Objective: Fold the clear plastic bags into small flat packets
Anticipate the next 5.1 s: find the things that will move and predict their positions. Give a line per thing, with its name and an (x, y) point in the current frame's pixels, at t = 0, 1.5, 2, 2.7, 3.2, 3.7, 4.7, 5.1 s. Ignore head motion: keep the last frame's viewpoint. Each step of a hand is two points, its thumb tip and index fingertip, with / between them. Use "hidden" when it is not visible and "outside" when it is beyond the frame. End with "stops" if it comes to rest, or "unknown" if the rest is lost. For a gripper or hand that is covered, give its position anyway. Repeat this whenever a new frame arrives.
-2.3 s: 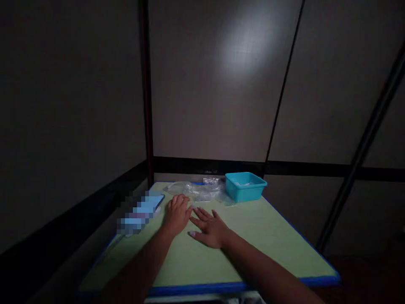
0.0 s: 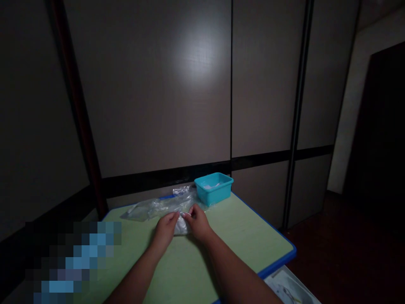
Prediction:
small folded clear plastic bag: (182, 225) (183, 221) (181, 223) (181, 220) (182, 223) (183, 228) (188, 231) (187, 228)
left hand: (181, 211)/(184, 216) (182, 214)/(183, 221) (176, 211)/(184, 213) (177, 215)/(182, 213) (179, 216)/(183, 215) (184, 220)/(186, 225) (185, 223)/(185, 231) (186, 217)/(188, 228)

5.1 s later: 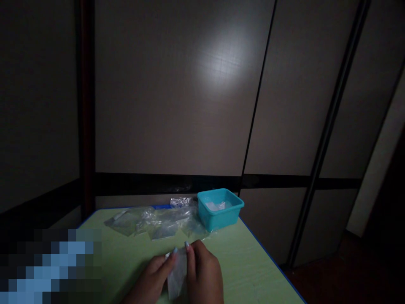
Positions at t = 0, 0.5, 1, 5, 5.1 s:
small folded clear plastic bag: (178, 272) (226, 193) (220, 203) (219, 206) (219, 206)
left hand: (179, 256)/(179, 268) (166, 241)/(186, 264) (169, 243)/(185, 268) (151, 224)/(162, 237) (150, 223)/(160, 237)
right hand: (187, 247)/(185, 260) (230, 183)/(231, 192) (222, 198)/(224, 198) (189, 229)/(189, 225) (191, 230)/(190, 231)

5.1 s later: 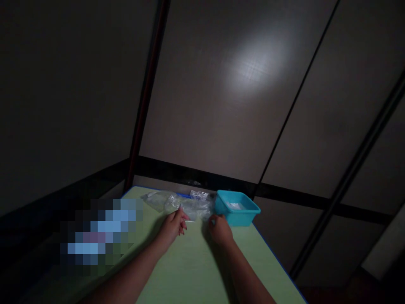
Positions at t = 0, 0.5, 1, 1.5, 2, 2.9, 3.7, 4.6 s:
clear plastic bag: (209, 220) (204, 219) (197, 223) (197, 226) (194, 234) (194, 236) (192, 230) (194, 247)
left hand: (184, 207)/(188, 220) (185, 208)/(187, 219) (192, 220)/(190, 222) (193, 221)/(190, 225) (193, 223)/(189, 229) (191, 218)/(190, 221) (188, 215)/(187, 215) (188, 220)/(187, 217)

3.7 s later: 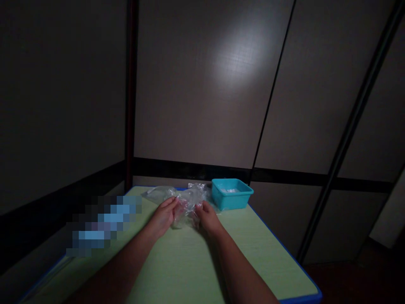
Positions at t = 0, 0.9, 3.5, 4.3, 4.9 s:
clear plastic bag: (186, 213) (190, 227) (192, 216) (194, 215) (191, 257)
left hand: (181, 200)/(181, 200) (182, 205)/(182, 203) (181, 210)/(179, 210) (170, 196)/(172, 200) (191, 214)/(190, 214)
right hand: (196, 205)/(198, 208) (197, 202)/(198, 213) (218, 195)/(214, 204) unknown

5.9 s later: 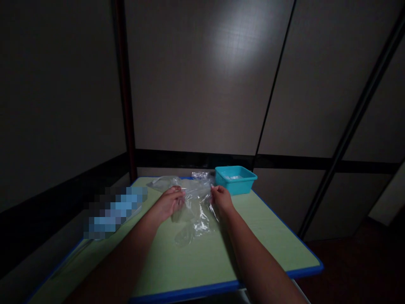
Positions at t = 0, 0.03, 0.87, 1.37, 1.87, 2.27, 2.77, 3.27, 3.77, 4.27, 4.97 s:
clear plastic bag: (196, 214) (197, 214) (194, 212) (197, 207) (194, 216) (198, 218) (195, 221) (189, 220) (190, 225) (188, 235) (183, 229)
left hand: (186, 192)/(182, 190) (187, 193)/(183, 190) (184, 193)/(181, 195) (181, 189)/(181, 195) (173, 193)/(170, 200) (189, 195)/(188, 198) (200, 226)/(197, 204) (189, 209)/(184, 199) (192, 209)/(193, 200) (184, 198)/(178, 186) (189, 207)/(179, 197)

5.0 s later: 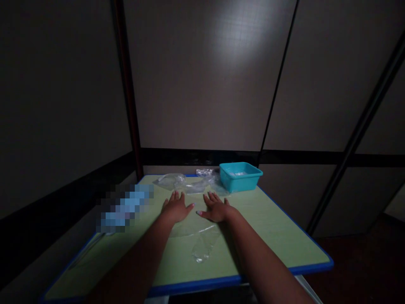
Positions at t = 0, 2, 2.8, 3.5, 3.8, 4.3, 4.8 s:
left hand: (195, 203)/(184, 194) (216, 210)/(207, 197) (171, 218)/(168, 204) (175, 228)/(171, 231) (180, 241)/(172, 235) (177, 234)/(173, 233) (173, 232)/(172, 235)
right hand: (200, 214)/(204, 195) (201, 209)/(199, 195) (193, 219)/(194, 204) (201, 222)/(204, 209) (195, 228)/(201, 210) stops

